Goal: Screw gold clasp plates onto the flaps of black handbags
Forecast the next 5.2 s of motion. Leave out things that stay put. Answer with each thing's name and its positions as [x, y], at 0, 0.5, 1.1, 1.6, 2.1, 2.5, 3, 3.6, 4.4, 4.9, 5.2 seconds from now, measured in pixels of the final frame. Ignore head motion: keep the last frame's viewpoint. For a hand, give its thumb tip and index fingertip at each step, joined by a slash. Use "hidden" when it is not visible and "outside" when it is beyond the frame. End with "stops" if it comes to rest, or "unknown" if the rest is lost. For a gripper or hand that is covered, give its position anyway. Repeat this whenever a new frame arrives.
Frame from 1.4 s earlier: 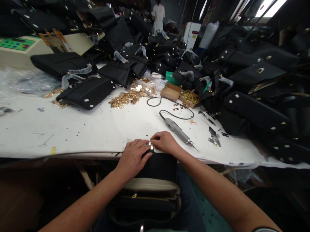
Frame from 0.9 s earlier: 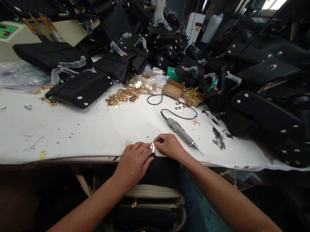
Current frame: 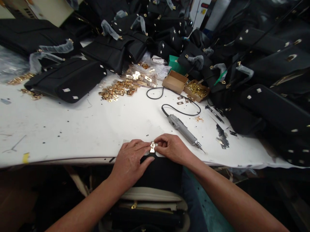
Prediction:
black handbag with beige lining: [153, 192] [153, 191] [153, 194] [160, 183] [162, 177] [162, 179] [163, 178] [163, 180] [153, 201] stops
gray electric screwdriver: [184, 130] [184, 130] [184, 130] [184, 130] [183, 125] [223, 109] [231, 100] [231, 99] [182, 129] [179, 130] [178, 131]
left hand: [151, 156]/[155, 148] [152, 156]/[155, 149] [151, 158]/[155, 149] [150, 156]/[155, 148] [150, 156]/[154, 147] [150, 157]/[153, 146] [150, 157]/[153, 147] [151, 157]/[154, 147] [155, 161]/[156, 152] [154, 158]/[155, 151] [153, 158]/[155, 150]
right hand: [156, 148]/[154, 145] [156, 150]/[154, 145] [156, 150]/[153, 145] [155, 150]/[153, 141] [182, 132]/[184, 124] [228, 106]/[216, 110] [224, 93]/[224, 96] [224, 94]/[222, 97] [175, 123]/[171, 125] [171, 125]/[167, 128] [171, 126]/[166, 130]

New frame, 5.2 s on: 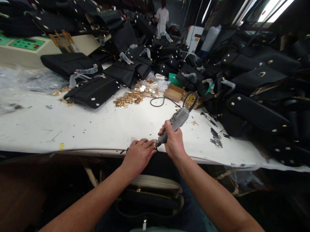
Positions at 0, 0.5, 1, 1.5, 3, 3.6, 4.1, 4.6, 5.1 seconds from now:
gray electric screwdriver: [173, 126] [175, 125] [171, 120] [166, 119] [171, 120] [171, 124] [172, 124] [169, 124] [160, 125]
right hand: [167, 121]/[165, 126] [168, 121]/[166, 125] [161, 118]/[161, 119] [153, 120]/[155, 122] [158, 119]/[160, 123] [160, 122]/[161, 127] [160, 121]/[161, 127] [156, 124]/[158, 129] [147, 131]/[153, 135]

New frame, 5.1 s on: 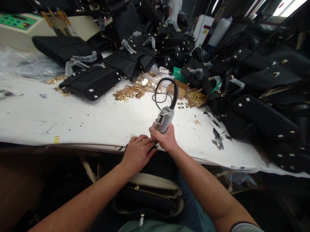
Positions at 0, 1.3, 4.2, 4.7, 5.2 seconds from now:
gray electric screwdriver: [163, 124] [173, 121] [162, 128] stops
black handbag with wrapped handle: [91, 82] [91, 82] [91, 82] [90, 82] [86, 78]
left hand: [157, 149]/[157, 144] [156, 149]/[157, 143] [108, 109]/[107, 107] [72, 80]/[66, 86] [74, 69]/[66, 65]
right hand: [149, 129]/[154, 134] [159, 119]/[161, 125] [169, 143]/[167, 142] unknown

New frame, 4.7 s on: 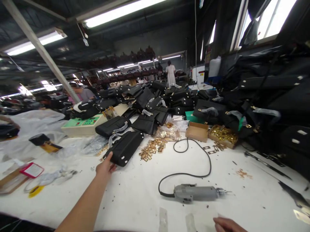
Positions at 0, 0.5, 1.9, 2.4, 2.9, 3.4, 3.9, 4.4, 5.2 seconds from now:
black handbag with wrapped handle: [125, 147] [122, 149] outside outside outside outside outside outside outside
crumpled clear plastic wrap: hidden hidden outside outside [112, 135] [128, 131] stops
left hand: [114, 152]/[110, 156] [116, 148]/[112, 146] outside outside [125, 144]/[119, 137] outside outside outside outside

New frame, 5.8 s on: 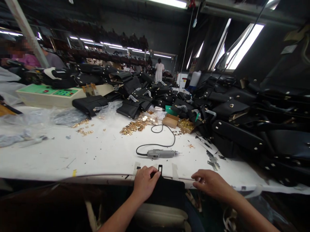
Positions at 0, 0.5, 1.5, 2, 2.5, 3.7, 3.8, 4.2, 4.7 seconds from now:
black handbag with wrapped handle: [165, 206] [157, 203] [161, 181] [160, 190] [158, 208] stops
gold clasp plate: hidden hidden hidden [148, 137] [158, 161] [162, 161] [163, 161] [165, 161] [161, 167]
gold clasp backing frame: hidden hidden hidden hidden hidden [146, 155] [149, 162] [148, 159] [148, 159]
left hand: [158, 172]/[158, 175] [153, 174]/[155, 175] [157, 181]/[155, 176] [154, 175]/[157, 173] [157, 167]/[157, 161] [150, 157]/[147, 153] [156, 162]/[154, 163] [159, 169]/[156, 167] [158, 169]/[155, 169]
right hand: [194, 182]/[191, 180] [161, 176]/[156, 174] [141, 129]/[140, 130] [149, 140]/[148, 135] [161, 160]/[157, 156] [163, 160]/[161, 156] [164, 159]/[162, 155] [166, 156]/[166, 154] [162, 171]/[162, 169]

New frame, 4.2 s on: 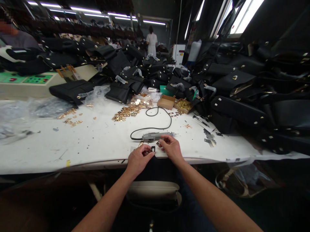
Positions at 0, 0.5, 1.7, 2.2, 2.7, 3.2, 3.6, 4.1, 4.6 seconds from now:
gold clasp plate: [159, 144] [155, 150] stops
right hand: [159, 140]/[160, 137] [157, 154]/[156, 152] [155, 148]/[152, 148] stops

